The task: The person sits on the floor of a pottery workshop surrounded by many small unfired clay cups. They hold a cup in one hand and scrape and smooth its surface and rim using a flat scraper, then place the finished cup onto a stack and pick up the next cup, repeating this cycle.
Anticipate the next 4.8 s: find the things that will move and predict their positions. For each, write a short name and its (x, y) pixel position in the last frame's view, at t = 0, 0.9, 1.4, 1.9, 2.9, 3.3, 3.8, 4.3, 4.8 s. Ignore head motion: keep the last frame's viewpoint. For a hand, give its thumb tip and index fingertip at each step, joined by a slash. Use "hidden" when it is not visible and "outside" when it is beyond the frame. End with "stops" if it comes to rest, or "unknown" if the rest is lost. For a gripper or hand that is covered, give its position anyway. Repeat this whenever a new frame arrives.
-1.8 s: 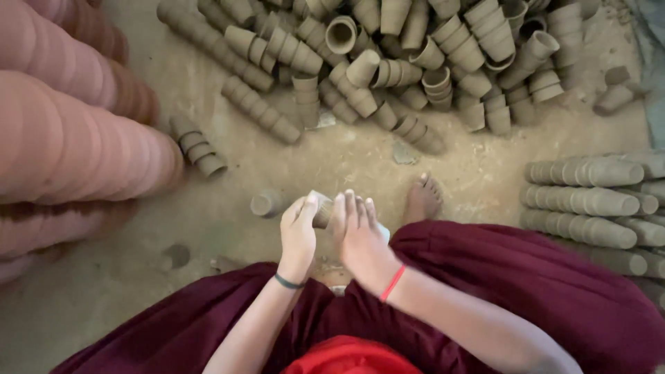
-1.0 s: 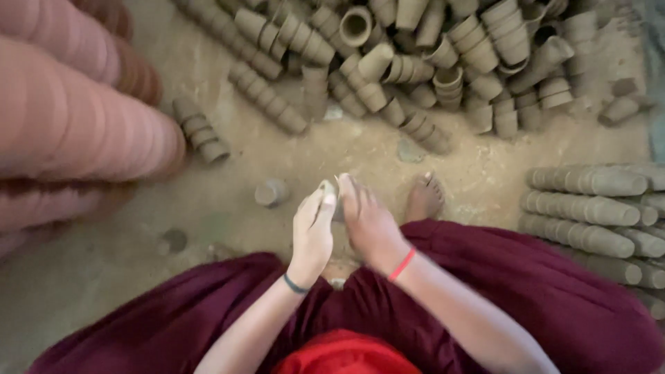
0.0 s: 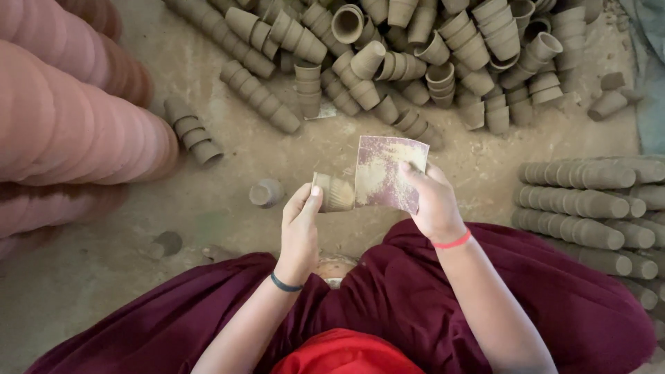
square sandpaper scraper: (390, 172) (331, 211) (336, 210) (340, 209) (344, 218) (346, 224) (364, 191) (360, 195) (332, 202)
small clay cup: (334, 193) (328, 203) (326, 193) (334, 198) (329, 203) (330, 206) (270, 165) (268, 198) (264, 202)
left hand: (318, 190)/(333, 191) (321, 199)/(326, 195) (312, 186)/(324, 191) (315, 186)/(327, 197) (308, 192)/(320, 205) (309, 193)/(319, 210) (277, 176)/(276, 178) (275, 195)/(254, 159) (277, 191)/(277, 170)
right hand: (408, 164)/(391, 153) (344, 221)/(341, 178) (351, 220)/(351, 180) (364, 224)/(355, 185) (356, 233)/(353, 197) (356, 237)/(352, 199) (379, 207)/(377, 194) (376, 205)/(374, 197) (330, 220)/(325, 197)

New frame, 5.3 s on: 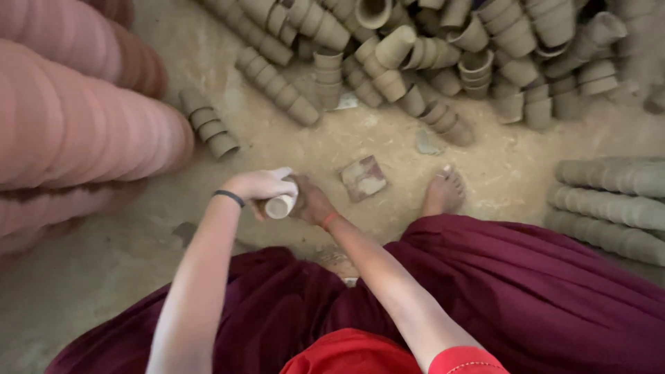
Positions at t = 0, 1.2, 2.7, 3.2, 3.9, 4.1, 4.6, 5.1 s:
small clay cup: (279, 203) outside (630, 313) hidden hidden hidden hidden hidden
tall stack of clay cups: (290, 194) outside (609, 300) hidden hidden hidden hidden hidden
short stack of dark-rimmed clay cups: (209, 124) (209, 124) (209, 124) (209, 124) (254, 102) (237, 101) (221, 106) (310, 157)
short stack of clay cups: (318, 24) (318, 24) (318, 24) (318, 24) (318, 24) (318, 24) (324, 4) (354, 86)
left hand: (294, 190)/(298, 179) (271, 184)/(276, 185) (272, 208)/(267, 203) (286, 173)/(273, 155) (283, 131)/(255, 97) (275, 128)/(244, 93) (249, 130)/(233, 102) (302, 146)/(299, 139)
right hand: (284, 212)/(285, 175) (610, 168)/(627, 137) (573, 265)/(586, 273) (586, 247)/(593, 241) (460, 194)/(457, 180) (427, 188)/(417, 183) (333, 42)/(309, 6) (341, 123)/(373, 93)

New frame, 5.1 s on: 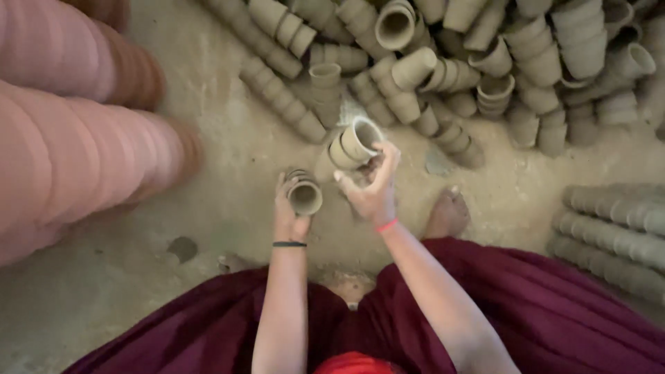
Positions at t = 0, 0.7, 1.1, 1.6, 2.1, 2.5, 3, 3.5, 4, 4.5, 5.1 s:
square sandpaper scraper: (359, 206) (359, 206) (366, 197) (369, 210) (401, 166) (389, 220) (395, 222) (384, 241) (386, 229) (387, 235) (394, 237)
short stack of dark-rimmed clay cups: (302, 192) (321, 210) (318, 209) (319, 194) stops
short stack of clay cups: (353, 144) (315, 183) (311, 191) hidden hidden hidden hidden hidden hidden hidden hidden
small clay cup: (363, 138) (321, 190) (319, 199) (315, 201) (302, 218) (340, 234) (387, 240) (381, 246) stops
left hand: (293, 180)/(290, 171) (333, 223)/(309, 177) (330, 216)/(309, 182) (329, 217)/(310, 193) (266, 219)/(285, 207) (306, 207)/(333, 213) (352, 230)/(359, 214) (355, 237)/(355, 236) (363, 238)/(357, 241) (354, 234)/(352, 241) (362, 241)/(362, 243)
right hand: (338, 175)/(373, 143) (324, 214)/(326, 181) (360, 208)/(377, 172) (363, 209)/(369, 200) (400, 164)/(396, 136) (386, 210)/(381, 174) (394, 245)/(376, 202) (376, 265)/(367, 212) (365, 261)/(385, 199) (363, 269)/(379, 202) (364, 266)/(389, 201)

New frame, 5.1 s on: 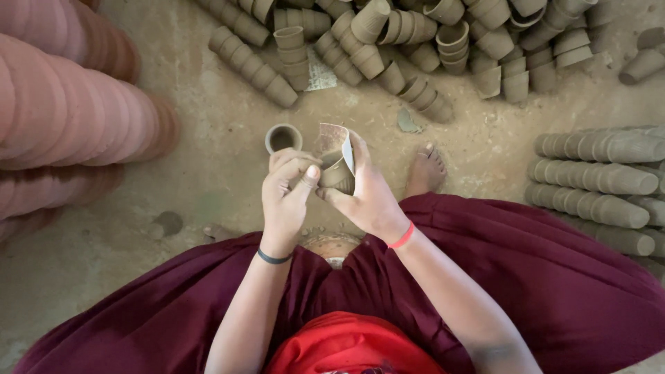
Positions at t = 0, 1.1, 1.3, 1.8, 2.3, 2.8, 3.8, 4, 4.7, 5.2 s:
square sandpaper scraper: (337, 145) (354, 139) (315, 184) (349, 211) (366, 224) (339, 177) (354, 206) (372, 222) (391, 165) (384, 166)
small clay cup: (335, 172) (313, 194) (306, 189) (337, 203) (343, 216) (337, 209) (343, 210) (349, 212) (333, 168) (331, 172)
small clay cup: (284, 140) (284, 140) (284, 140) (284, 140) (284, 140) (284, 140) (284, 140) (284, 140) (284, 140) (264, 136)
left hand: (317, 169)/(319, 173) (284, 162)/(321, 158) (296, 164)/(315, 154) (319, 179)/(330, 192) (325, 194)/(328, 193) (322, 183)/(325, 189) (329, 188)/(337, 189) (328, 193)/(334, 196) (332, 182)/(337, 164) (284, 147)/(249, 122)
right hand: (322, 194)/(340, 129) (378, 156)/(378, 117) (317, 202)/(311, 155) (331, 227)/(340, 174) (345, 176)/(324, 182) (338, 184)/(333, 173) (346, 192)/(345, 173) (347, 184)/(333, 200) (404, 133)/(389, 135) (398, 131)/(381, 133)

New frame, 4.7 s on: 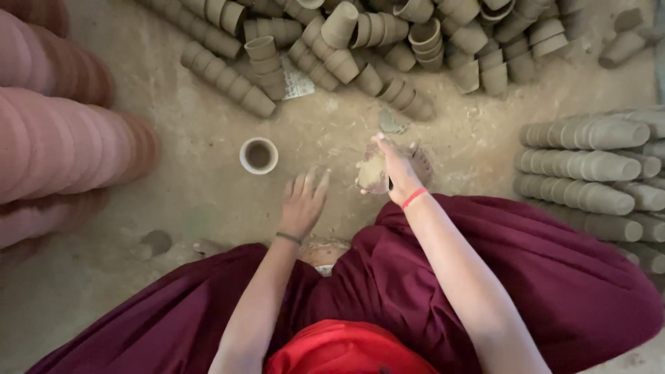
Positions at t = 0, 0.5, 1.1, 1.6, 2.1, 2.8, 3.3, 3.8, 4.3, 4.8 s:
square sandpaper scraper: (373, 169) (365, 171) (360, 172) (309, 198) (331, 194) (369, 186) (367, 174) (349, 167) (308, 198) (316, 211)
small clay cup: (259, 156) (241, 152) (228, 155) (297, 205) (323, 216) (300, 185) (312, 179) (312, 179) hidden hidden
small clay cup: hidden hidden hidden (246, 154) (246, 154) (246, 154) (246, 154) (237, 157) (297, 207) (309, 212)
left hand: (318, 191)/(320, 173) (263, 162)/(225, 140) (249, 165)/(206, 138) (292, 183)/(309, 180) (306, 205)/(311, 191) (305, 179)/(289, 174) (307, 185)/(289, 171) (262, 170)/(230, 142) (293, 182)/(309, 178) (307, 192)/(311, 187)
right hand: (382, 137)/(369, 139) (374, 136)/(360, 138) (370, 138)/(354, 136) (301, 235)/(295, 186) (328, 193)/(319, 185) (372, 153)/(363, 164) (377, 140)/(362, 145) (364, 134)/(344, 131) (292, 235)/(294, 183) (319, 197)/(314, 178)

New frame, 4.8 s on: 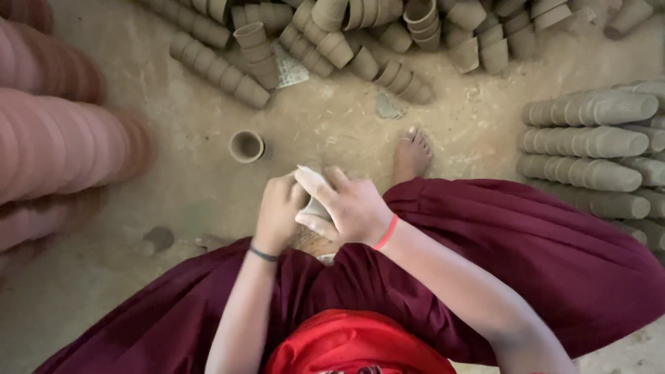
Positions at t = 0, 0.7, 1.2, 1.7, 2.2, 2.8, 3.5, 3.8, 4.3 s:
square sandpaper scraper: (316, 203) (372, 171) (367, 166) (355, 168) (351, 168) (345, 158) (310, 184) (349, 211) (353, 220)
small clay cup: (306, 206) (311, 176) (317, 169) stops
small clay cup: (246, 146) (246, 146) (246, 146) (246, 149) (245, 151) (268, 169) (301, 195) (330, 209) (334, 212)
left hand: (306, 183)/(311, 178) (318, 168)/(304, 165) (271, 162)/(218, 148) (262, 158)/(231, 142) (265, 157)/(226, 146) (255, 169)/(272, 138) (292, 162)/(300, 173) (313, 198)/(314, 194) (311, 193)/(314, 190)
right hand: (318, 188)/(312, 169) (377, 138)/(366, 145) (376, 131)/(363, 135) (358, 133)/(346, 131) (351, 136)/(339, 134) (343, 147)/(332, 128) (305, 224)/(295, 182) (327, 172)/(309, 170) (330, 172)/(310, 181)

